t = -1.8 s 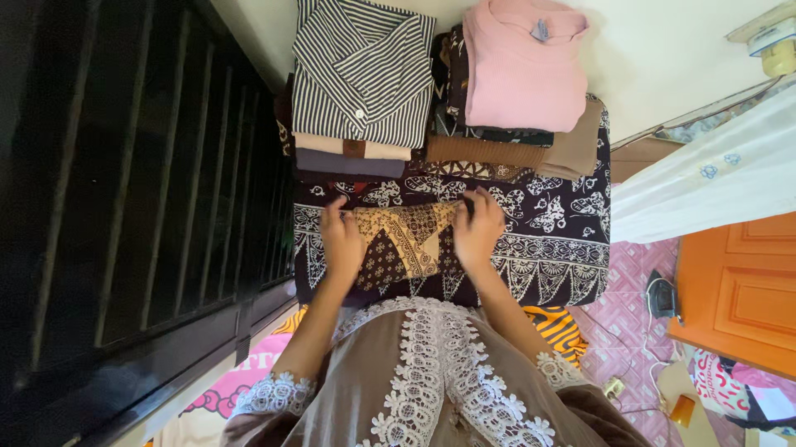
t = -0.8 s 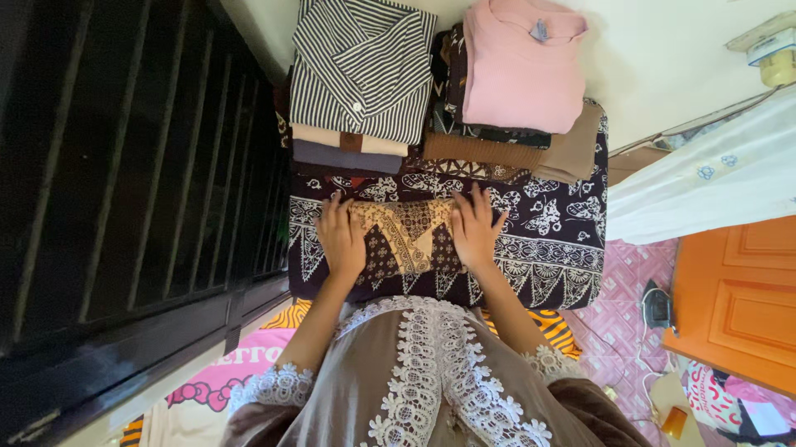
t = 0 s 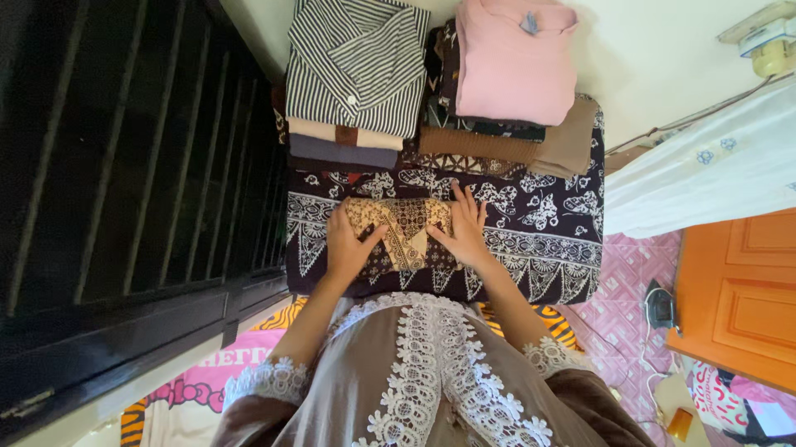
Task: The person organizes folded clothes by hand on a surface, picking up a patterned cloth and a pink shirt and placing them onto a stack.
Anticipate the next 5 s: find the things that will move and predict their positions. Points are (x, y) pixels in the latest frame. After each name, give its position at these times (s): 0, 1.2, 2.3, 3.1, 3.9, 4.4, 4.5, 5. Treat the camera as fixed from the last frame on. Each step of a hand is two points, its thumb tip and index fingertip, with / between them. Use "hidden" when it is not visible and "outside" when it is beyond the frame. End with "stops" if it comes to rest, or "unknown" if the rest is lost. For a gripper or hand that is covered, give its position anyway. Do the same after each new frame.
left hand: (387, 229)/(346, 200) (401, 254)/(401, 222) (390, 217)/(383, 205) (360, 209)/(365, 206) (374, 222)/(372, 208) (365, 220)/(367, 206) (361, 217)/(362, 205) (406, 234)/(374, 200)
right hand: (426, 227)/(447, 199) (418, 257)/(421, 229) (448, 222)/(448, 201) (426, 221)/(423, 204) (454, 217)/(452, 207) (394, 228)/(396, 205) (413, 219)/(408, 204) (420, 216)/(432, 207)

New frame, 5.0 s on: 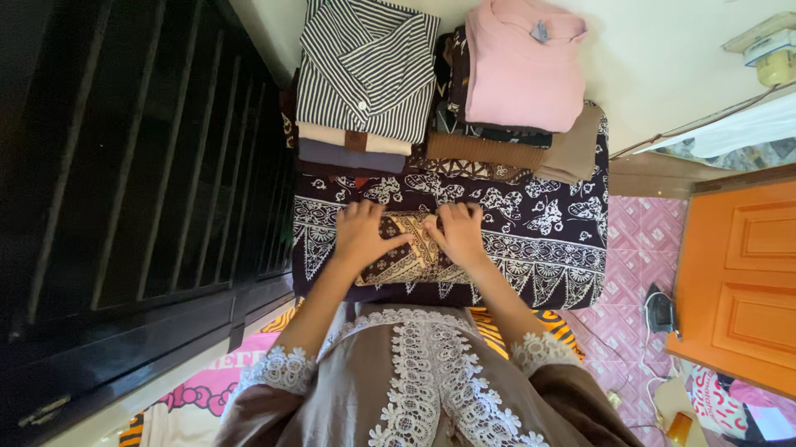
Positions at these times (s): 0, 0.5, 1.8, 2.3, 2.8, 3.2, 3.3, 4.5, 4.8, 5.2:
brown and tan batik cloth: (408, 247) (409, 238) (398, 235) (398, 235) (396, 237) (401, 237) (402, 244) (598, 190) (606, 140) (602, 136)
left hand: (413, 241)/(379, 207) (379, 263)/(375, 228) (359, 229)/(347, 203) (354, 233)/(346, 209) (380, 238)/(340, 212) (380, 246)/(356, 229) (383, 246)/(374, 234) (552, 201)/(542, 190) (549, 155)/(541, 153) (559, 135)/(538, 135)
right hand: (426, 223)/(439, 214) (441, 253)/(447, 230) (428, 229)/(440, 199) (432, 225)/(442, 202) (413, 234)/(431, 204) (435, 235)/(456, 214) (437, 236)/(450, 223) (609, 220)/(602, 210) (616, 176)/(615, 169) (602, 193)/(596, 176)

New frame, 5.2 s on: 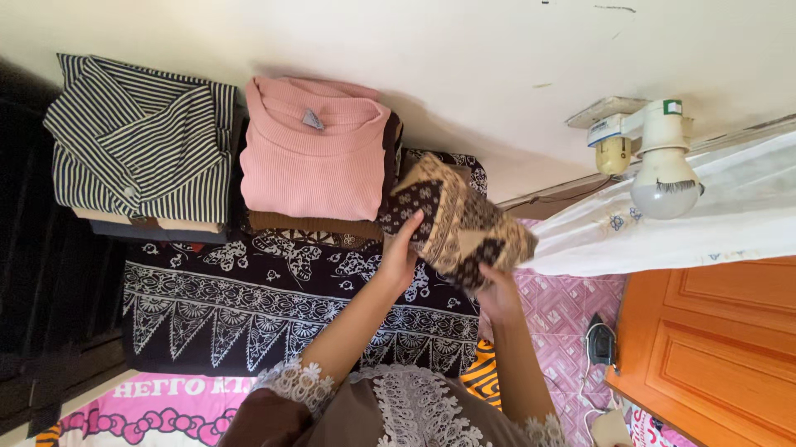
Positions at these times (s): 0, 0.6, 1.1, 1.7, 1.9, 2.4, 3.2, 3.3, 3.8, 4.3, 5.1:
brown and tan batik cloth: (455, 223) (410, 300) (352, 316) (350, 326) (350, 325) (348, 324) (349, 327) (349, 327) (349, 327) (349, 327) (364, 322)
folded pink shirt: (315, 150) (315, 150) (315, 150) (315, 150) (315, 150) (315, 150) (363, 163) (402, 188) (346, 341) (260, 333) (202, 318)
left hand: (418, 216)/(413, 205) (387, 304)/(374, 280) (299, 326)/(299, 309) (352, 308)/(349, 281) (344, 300)/(333, 274) (313, 306)/(304, 283) (310, 306)/(302, 283) (309, 308)/(296, 285) (305, 333)/(351, 312) (214, 342)/(237, 320) (337, 321)/(310, 298)
right hand: (485, 266)/(487, 242) (473, 311)/(459, 294) (400, 307)/(412, 280) (353, 318)/(350, 289) (363, 314)/(368, 283) (397, 274)/(419, 256) (386, 206)/(410, 164) (427, 233)/(450, 193) (352, 390)/(359, 366) (354, 348)/(386, 302) (407, 304)/(423, 295)

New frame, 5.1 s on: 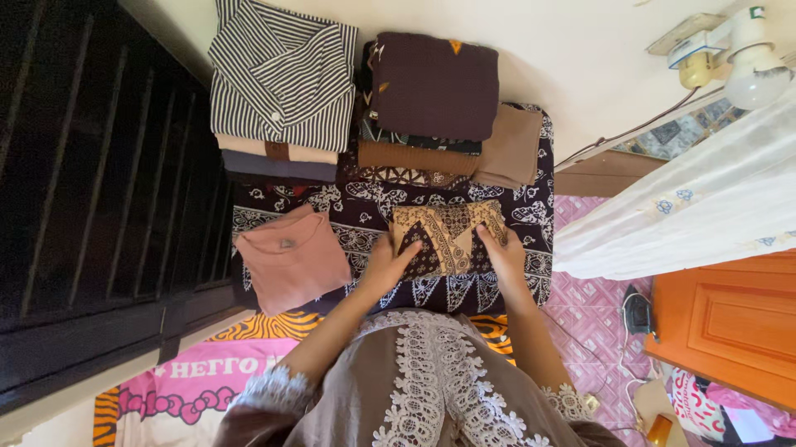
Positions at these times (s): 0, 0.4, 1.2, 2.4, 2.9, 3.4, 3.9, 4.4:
brown and tan batik cloth: (449, 238) (439, 227) (436, 24) (430, 18) (429, 16) (421, 55) stops
folded pink shirt: (294, 258) (294, 258) (294, 258) (294, 258) (294, 258) (294, 258) (296, 257) (308, 267)
left hand: (417, 245)/(386, 230) (408, 223)/(405, 221) outside/(374, 1) (363, 15)/outside (411, 40)/outside (330, 134)/(313, 105) (281, 265)/(252, 270) (284, 265)/(273, 260)
right hand: (481, 229)/(490, 227) (483, 214)/(470, 214) (504, 28)/(488, 38) (508, 51)/(514, 43) (420, 48)/(429, 7) (520, 159)/(530, 142) (377, 251)/(370, 240) (334, 256)/(332, 252)

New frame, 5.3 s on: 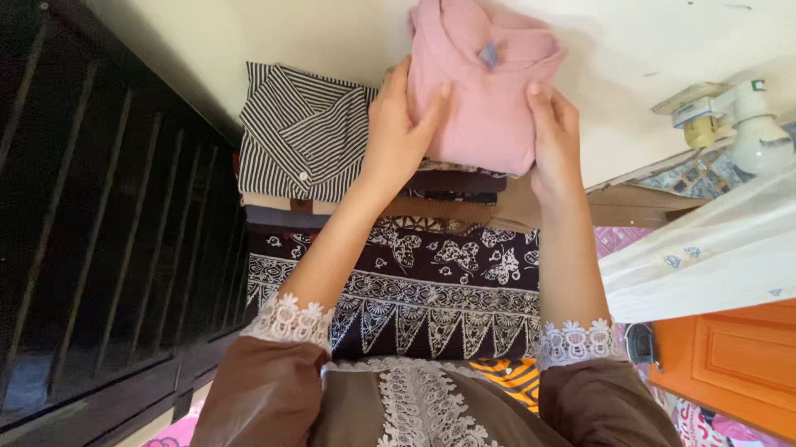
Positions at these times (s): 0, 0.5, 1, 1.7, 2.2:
folded pink shirt: (481, 87) (476, 115) (451, 107) (471, 110) (480, 110)
left hand: (447, 92)/(418, 57) (413, 169)/(377, 128) (328, 305)/(317, 283) (311, 309)/(299, 287) (307, 307)/(298, 287)
right hand: (533, 85)/(516, 86) (551, 135)/(569, 114) (444, 107)/(465, 56) (462, 103)/(488, 66) (460, 314)/(476, 292)

